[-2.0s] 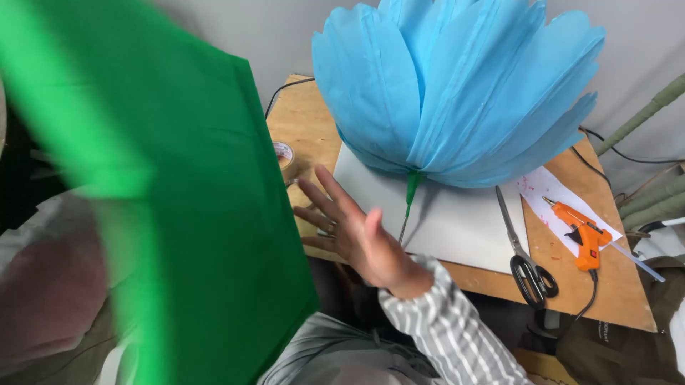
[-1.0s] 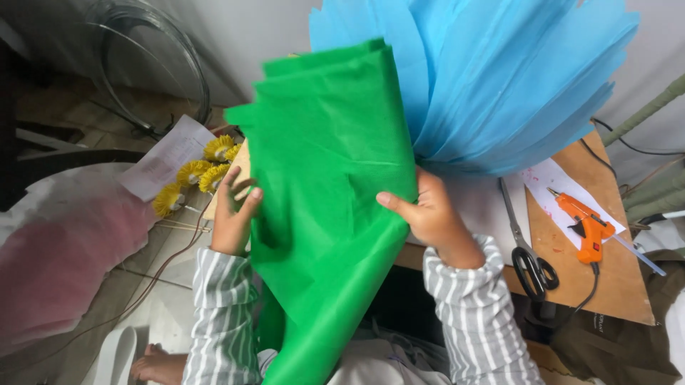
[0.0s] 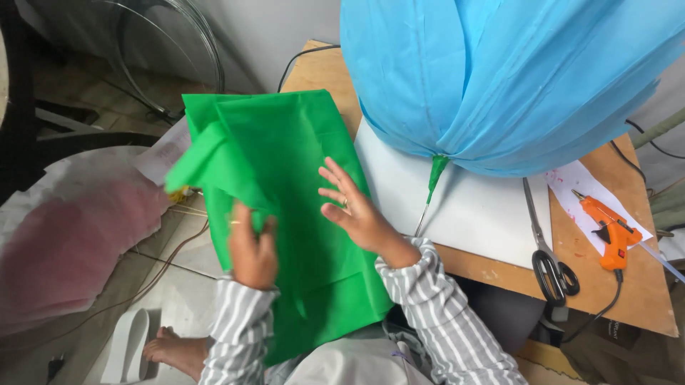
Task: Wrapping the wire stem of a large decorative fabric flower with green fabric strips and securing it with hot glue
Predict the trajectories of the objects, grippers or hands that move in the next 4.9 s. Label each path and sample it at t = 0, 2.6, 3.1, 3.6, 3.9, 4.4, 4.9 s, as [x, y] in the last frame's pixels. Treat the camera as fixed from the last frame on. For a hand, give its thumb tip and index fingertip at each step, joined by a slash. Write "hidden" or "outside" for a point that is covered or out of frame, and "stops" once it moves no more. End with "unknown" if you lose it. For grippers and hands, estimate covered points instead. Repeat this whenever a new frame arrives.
green fabric sheet: [294, 219] [279, 215] [160, 259] [119, 237] [273, 243] [244, 225] [273, 235]
right hand: [324, 209]/[331, 160] [438, 164]/[465, 150] [221, 275]/[200, 241] [243, 247]/[242, 199] [368, 196]/[343, 186] [391, 224]/[397, 178] [404, 240]/[419, 219]

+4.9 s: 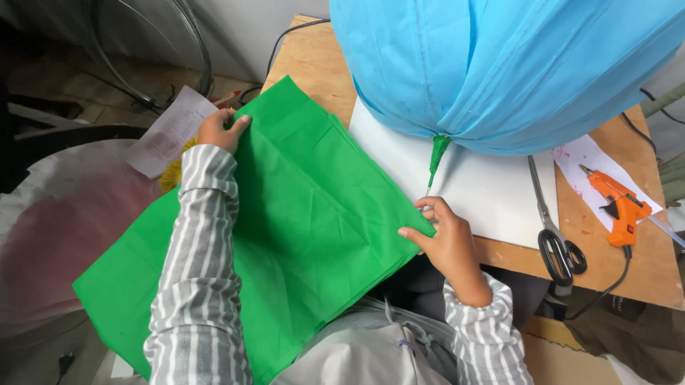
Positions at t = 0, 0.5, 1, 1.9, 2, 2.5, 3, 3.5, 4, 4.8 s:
green fabric sheet: [273, 230] [270, 201] [274, 195] [278, 194] [280, 201] [264, 206] [267, 229] stops
black-handled scissors: [549, 227] [549, 227] [549, 227] [549, 227] [549, 227] [549, 227] [549, 227] [549, 226] [549, 231] [491, 318]
left hand: [247, 116]/[240, 114] [216, 87]/[200, 92] [220, 80]/[209, 80] [262, 65]/[253, 59] [273, 75]/[265, 68] [378, 252]/[383, 258] [391, 268]/[403, 270] [397, 262]/[408, 270] [404, 260]/[407, 266] [411, 260]/[413, 263]
right hand: [409, 230]/[423, 207] [406, 232]/[426, 222] [410, 229]/[427, 227] [419, 259]/[422, 255] [418, 257]/[415, 252] [427, 249]/[419, 237] [438, 251]/[433, 233] [550, 248]/[561, 240] [553, 258]/[559, 238] [520, 379]/[476, 321]

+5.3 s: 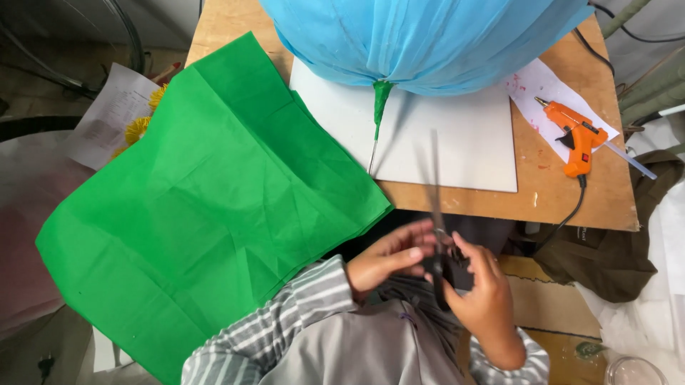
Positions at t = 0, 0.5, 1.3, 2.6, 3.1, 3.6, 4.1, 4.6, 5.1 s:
green fabric sheet: [203, 203] [203, 203] [203, 203] [198, 216] stops
black-handled scissors: [441, 237] [424, 274] [445, 271] [429, 300] [429, 287] [420, 273] [405, 252] stops
left hand: [419, 252]/[431, 229] [422, 253]/[433, 256] [402, 248]/[412, 241] [367, 217]/[373, 222] [369, 218]/[371, 221] [374, 223]/[376, 221] [378, 224]/[379, 224] stops
right hand: [431, 280]/[455, 240] [475, 298]/[443, 276] [428, 319]/[412, 287] [438, 345]/[414, 313] [432, 327]/[411, 285] [416, 323]/[413, 271] [404, 299]/[398, 259] [404, 298]/[399, 266] [404, 301]/[397, 268]

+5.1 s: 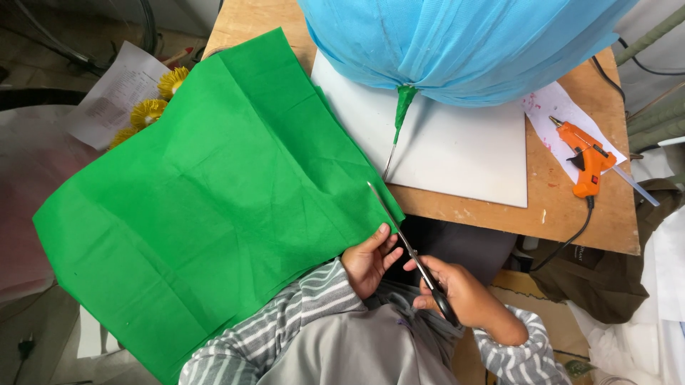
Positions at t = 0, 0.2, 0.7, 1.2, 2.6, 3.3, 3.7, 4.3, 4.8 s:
green fabric sheet: [214, 198] [218, 204] [216, 208] [217, 208] [217, 213] stops
black-handled scissors: [415, 257] [413, 254] [410, 251] [406, 248] [394, 238] [390, 235] [385, 227] [387, 229] [381, 219]
left hand: [387, 228]/[388, 230] [390, 234]/[394, 238] [390, 233]/[388, 241] [379, 233]/[384, 236] [383, 239]/[382, 248] [386, 243]/[383, 256] [392, 249]/[384, 261] [385, 253]/[390, 257] [387, 255]/[399, 261]
right hand: [411, 305]/[406, 271] [409, 299]/[408, 277] [405, 299]/[404, 273] [407, 291]/[398, 267] [393, 282]/[388, 261] [386, 282]/[383, 256] [381, 273]/[379, 246] [381, 274]/[379, 249] [374, 261]/[372, 242]

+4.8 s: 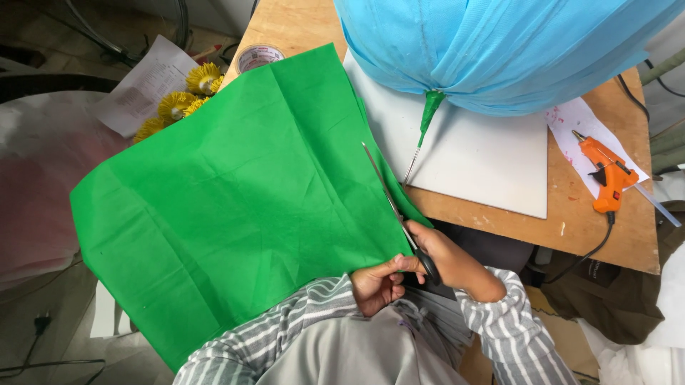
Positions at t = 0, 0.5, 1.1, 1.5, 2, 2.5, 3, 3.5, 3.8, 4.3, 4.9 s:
green fabric sheet: [244, 203] [244, 202] [251, 207] [250, 208] [252, 210] [251, 207] [255, 211] [252, 211] [249, 206] [266, 206] [260, 196]
black-handled scissors: [401, 219] [396, 213] [396, 208] [397, 211] [392, 200] [394, 199] [390, 189] [390, 192] [393, 194] [387, 200] [384, 194]
left hand: [403, 257]/[414, 264] [404, 261]/[407, 261] [410, 272]/[403, 275] [412, 276]/[409, 274] [412, 281]/[412, 272] [412, 283]/[419, 267] [414, 289]/[403, 289] [414, 291]/[402, 290] [389, 306]/[406, 307] [344, 76]/[329, 54] [334, 83]/[349, 75]
right hand: [393, 260]/[390, 242] [387, 252]/[385, 236] [389, 246]/[377, 219] [385, 246]/[380, 224] [374, 231]/[376, 223] [383, 232]/[384, 223] [385, 222]/[375, 206] [378, 221]/[373, 207] [382, 226]/[380, 215] [377, 239]/[372, 214] [370, 232]/[365, 204]

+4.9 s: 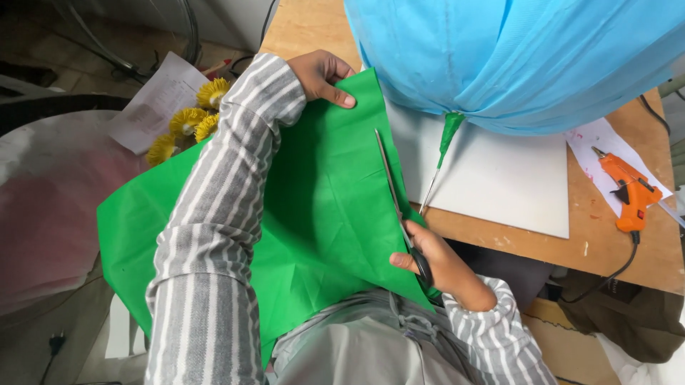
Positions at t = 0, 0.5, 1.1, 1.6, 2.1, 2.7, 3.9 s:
green fabric sheet: [276, 219] [273, 213] [269, 218] [270, 221] [272, 221] [272, 226] [277, 234]
black-handled scissors: [401, 217] [401, 212] [399, 201] [400, 202] [400, 185] stops
left hand: [349, 105]/[364, 96] [353, 104]/[365, 90] [356, 110]/[368, 89] [360, 109]/[364, 67] [370, 114]/[370, 67] [372, 124]/[368, 72] [388, 137]/[379, 135]
right hand: [389, 257]/[382, 225] [384, 256]/[384, 224] [385, 251]/[385, 219] [383, 252]/[395, 230] [380, 237]/[389, 202] [380, 236]/[391, 212] [380, 227]/[398, 213]

